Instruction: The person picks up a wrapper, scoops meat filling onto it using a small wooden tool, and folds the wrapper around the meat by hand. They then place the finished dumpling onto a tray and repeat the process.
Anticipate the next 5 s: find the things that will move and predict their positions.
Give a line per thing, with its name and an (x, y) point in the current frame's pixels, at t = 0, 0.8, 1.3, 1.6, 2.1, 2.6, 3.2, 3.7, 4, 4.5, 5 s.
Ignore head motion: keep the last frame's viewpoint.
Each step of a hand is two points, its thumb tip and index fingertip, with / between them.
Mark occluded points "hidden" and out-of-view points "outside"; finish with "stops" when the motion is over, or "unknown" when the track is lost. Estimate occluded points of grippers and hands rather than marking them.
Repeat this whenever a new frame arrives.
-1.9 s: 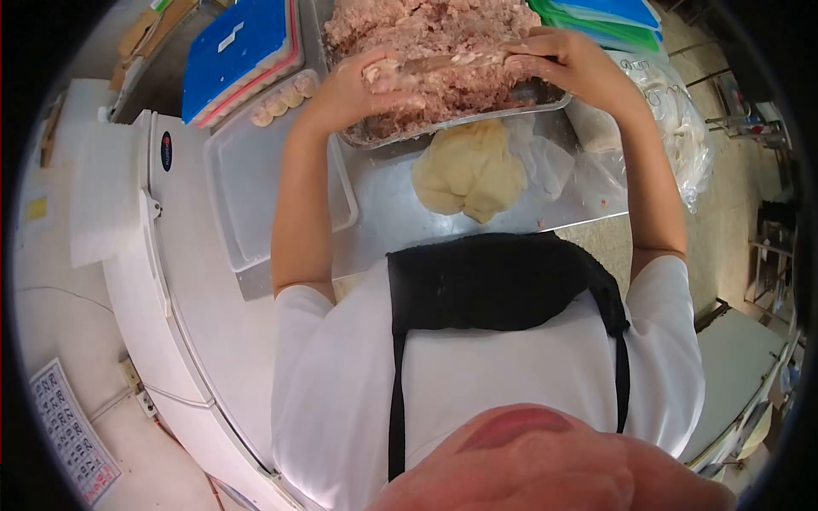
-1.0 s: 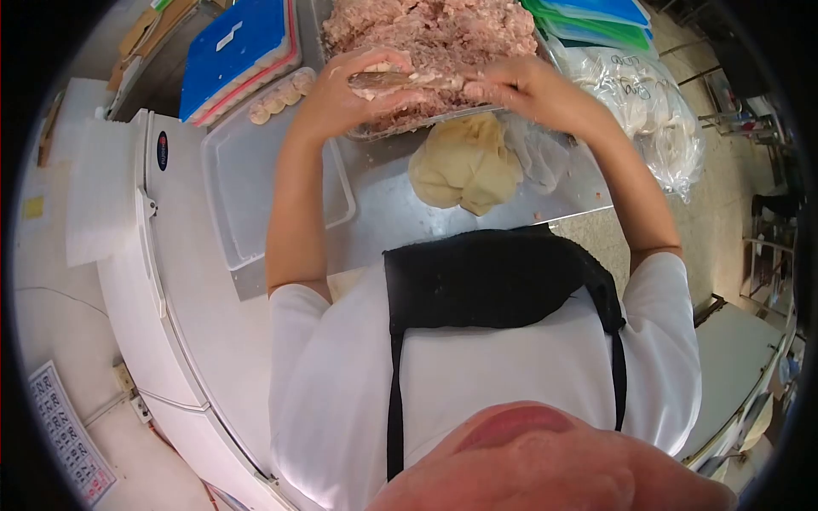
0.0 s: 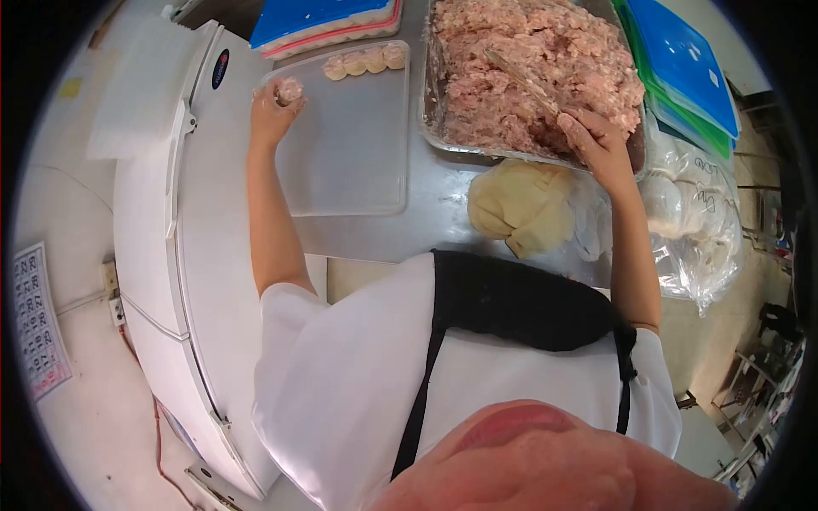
small wooden spatula: (530, 87) (530, 93) (512, 119) (501, 135) (512, 121) (545, 142) (572, 114) (528, 79) (555, 88) (585, 95) (552, 111)
open-topped meat dumpling: (288, 91) (321, 67) (318, 73) stops
open-topped meat dumpling: hidden hidden hidden hidden (493, 187) (422, 85) (474, 67) (449, 57) (500, 85) (501, 75) (509, 98)
left hand: (302, 98)/(283, 81) (331, 77)/(305, 46) (483, 195)/(489, 180) (505, 221)/(506, 208) (505, 170)/(501, 165) (407, 56)/(424, 45) (413, 26)/(478, 21) (406, 15)/(459, 10) (526, 55)/(504, 2) (511, 91)/(514, 62) (521, 115)/(533, 71)
right hand: (563, 123)/(555, 118) (558, 130)/(555, 104) (530, 134)/(539, 132) (539, 141)/(550, 142) (549, 135)/(548, 137) (569, 154)/(576, 152) (593, 138)/(590, 116) (581, 116)/(577, 100) (615, 148)/(612, 140) (623, 149)/(615, 127) (597, 160)/(590, 145)

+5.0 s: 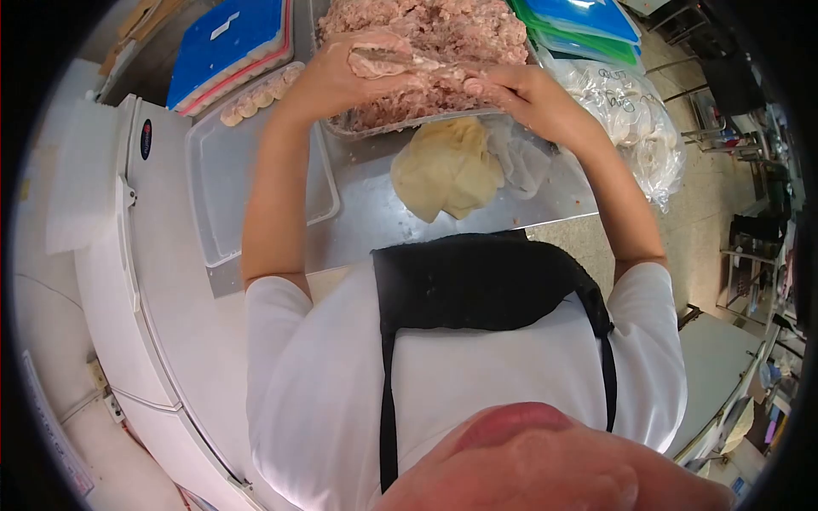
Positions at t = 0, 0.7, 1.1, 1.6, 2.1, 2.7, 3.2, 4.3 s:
small wooden spatula: (428, 65) (427, 59) (406, 25) (423, 59) (422, 65) (417, 57) hidden (432, 2)
open-topped meat dumpling: (377, 61) (373, 65) (345, 64) (217, 117) stops
left hand: (401, 78)/(400, 38) (391, 81)/(377, 58) (373, 73)/(357, 45) (234, 124)/(218, 113) (226, 126)/(196, 108) (225, 119)/(199, 98) (418, 191)/(418, 169) (353, 26)/(376, 16)
right hand: (484, 90)/(475, 81) (489, 66)/(476, 56) (485, 54)/(473, 39) (456, 76)/(449, 73) (456, 83)/(449, 78) (452, 79)/(449, 65) (458, 99)/(470, 95) (467, 33)/(448, 35)

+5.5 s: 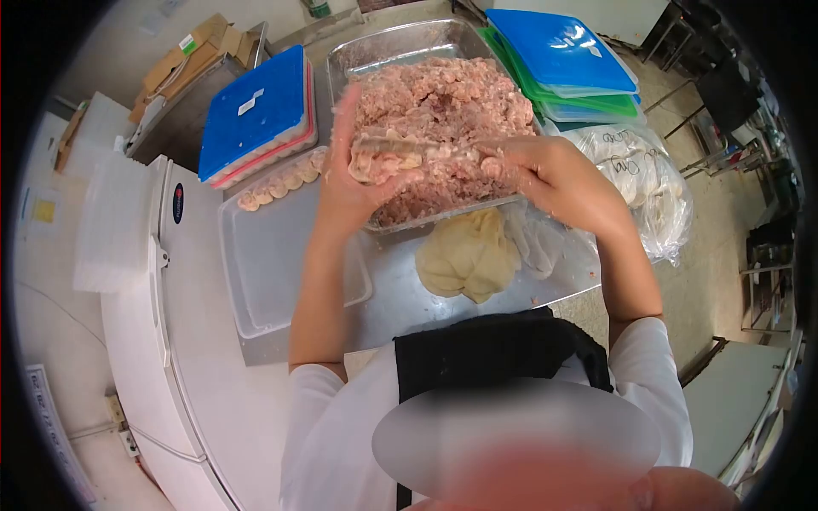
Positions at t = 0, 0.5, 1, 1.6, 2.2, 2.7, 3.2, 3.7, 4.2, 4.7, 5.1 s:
small wooden spatula: (428, 148) (482, 147) (474, 149) (442, 181) (408, 155) (434, 149) (439, 145) (431, 142) (426, 166) (421, 189) (416, 208)
open-topped meat dumpling: (381, 161) (376, 154) (413, 159) (397, 179) (327, 173) (224, 218) (242, 201) stops
left hand: (412, 157)/(376, 95) (405, 164)/(382, 133) (445, 179)/(433, 154) (422, 192)/(412, 164) (350, 183)/(336, 164) (239, 219)/(217, 209) (253, 207)/(225, 187) (238, 212)/(223, 189) (441, 285)/(448, 265) (444, 261)/(443, 252) (451, 256)/(450, 247)
right hand: (505, 171)/(497, 161) (515, 167)/(499, 143) (528, 177)/(518, 157) (494, 183)/(486, 173) (451, 171)/(445, 155) (465, 171)/(461, 156) (469, 171)/(466, 156) (460, 170)/(457, 152) (446, 188)/(443, 183) (433, 179)/(437, 171) (441, 200)/(455, 198)

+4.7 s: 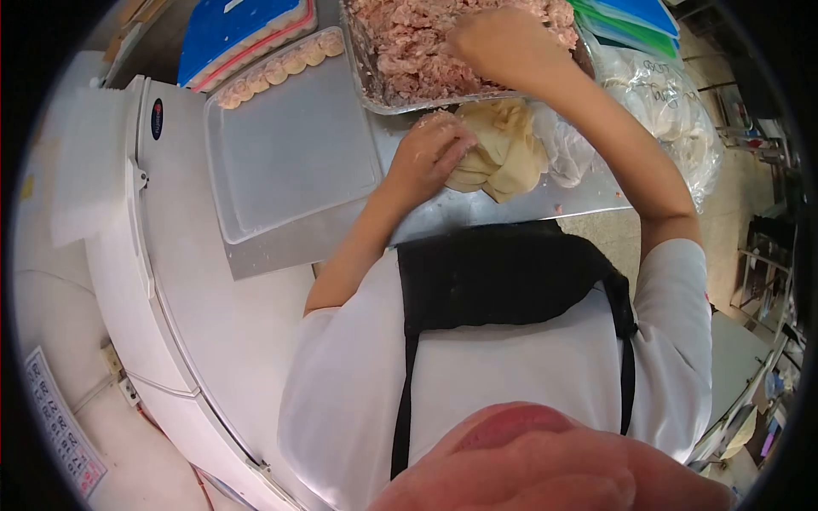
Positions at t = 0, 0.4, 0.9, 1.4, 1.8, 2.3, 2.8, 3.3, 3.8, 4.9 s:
small wooden spatula: (445, 68) (438, 88) (547, 10) (496, 17) (488, 11) (497, 8) (472, 8) (472, 28) (425, 2) (468, 32)
open-topped meat dumpling: hidden (469, 152) (462, 10) (439, 12) (417, 0) outside outside (418, 15) (360, 9) (209, 105)
left hand: (469, 148)/(468, 137) (480, 142)/(478, 132) outside outside outside (466, 17)/outside (450, 18)/(437, 0) (454, 41)/outside (406, 24)/(383, 0) (213, 104)/(185, 91)
right hand: (463, 55)/(468, 48) (470, 81)/(484, 82) (560, 8)/(531, 19) (558, 65)/(540, 39) (548, 43)/(529, 21) (556, 42)/(547, 48) (541, 36)/(525, 14) (538, 61)/(526, 43) (505, 30)/(496, 14) (504, 53)/(493, 51)

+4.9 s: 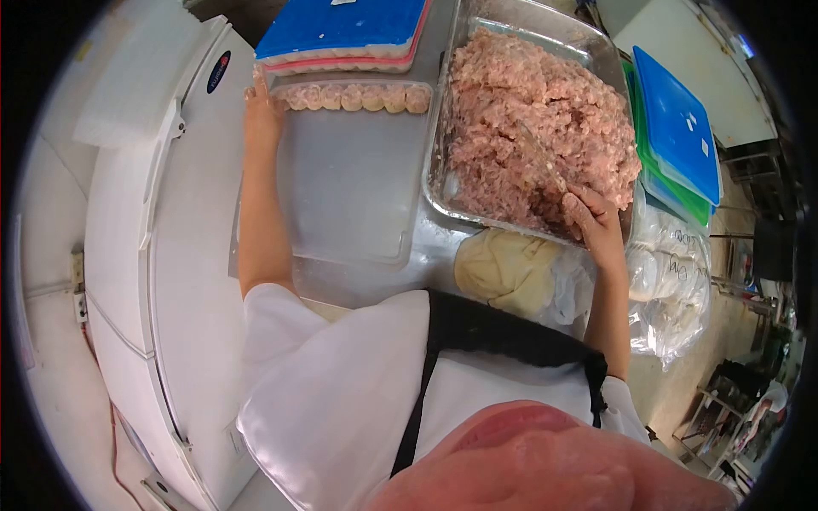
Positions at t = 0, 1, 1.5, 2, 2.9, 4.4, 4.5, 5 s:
small wooden spatula: (546, 164) hidden hidden hidden (512, 200) (521, 152) (528, 154) (552, 192)
open-topped meat dumpling: hidden hidden hidden hidden (507, 282) (483, 127) (469, 120) (497, 174)
left hand: (280, 97)/(260, 69) (495, 296)/(504, 279) (494, 284)/(508, 268) (510, 290)/(518, 279) (530, 270)/(525, 262) (440, 75)/(492, 83) (430, 71)/(478, 75) (518, 227)/(542, 176)
right hand: (566, 200)/(557, 191) (565, 201)/(568, 198) (573, 210)/(579, 206) (544, 223)/(552, 223) (547, 200)/(553, 200) (576, 212)/(566, 186) (579, 193)/(572, 169) (591, 256)/(584, 240)

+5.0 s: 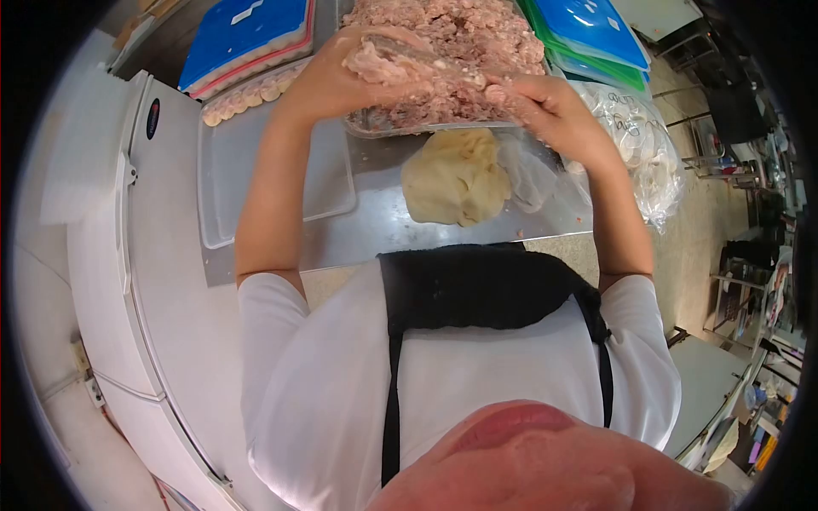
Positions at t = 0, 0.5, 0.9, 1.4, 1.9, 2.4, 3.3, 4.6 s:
small wooden spatula: (437, 65) (474, 63) (438, 81) (472, 68) (458, 49) (470, 63) (467, 35) (449, 40)
open-topped meat dumpling: (377, 64) (397, 56) (387, 69) (375, 58) (404, 55) (419, 53) (406, 32) hidden
left hand: (414, 97)/(418, 52) (422, 73)/(411, 49) (412, 81)/(412, 59) (403, 73)/(384, 39) (428, 79)/(420, 49) (439, 67)/(439, 39) (396, 39)/(395, 20) (435, 172)/(441, 158)
right hand: (499, 101)/(491, 96) (499, 86)/(488, 68) (487, 108)/(479, 103) (511, 88)/(505, 76) (528, 74)/(524, 58) (518, 93)/(514, 94) (511, 48)/(505, 45) (497, 41)/(493, 35)

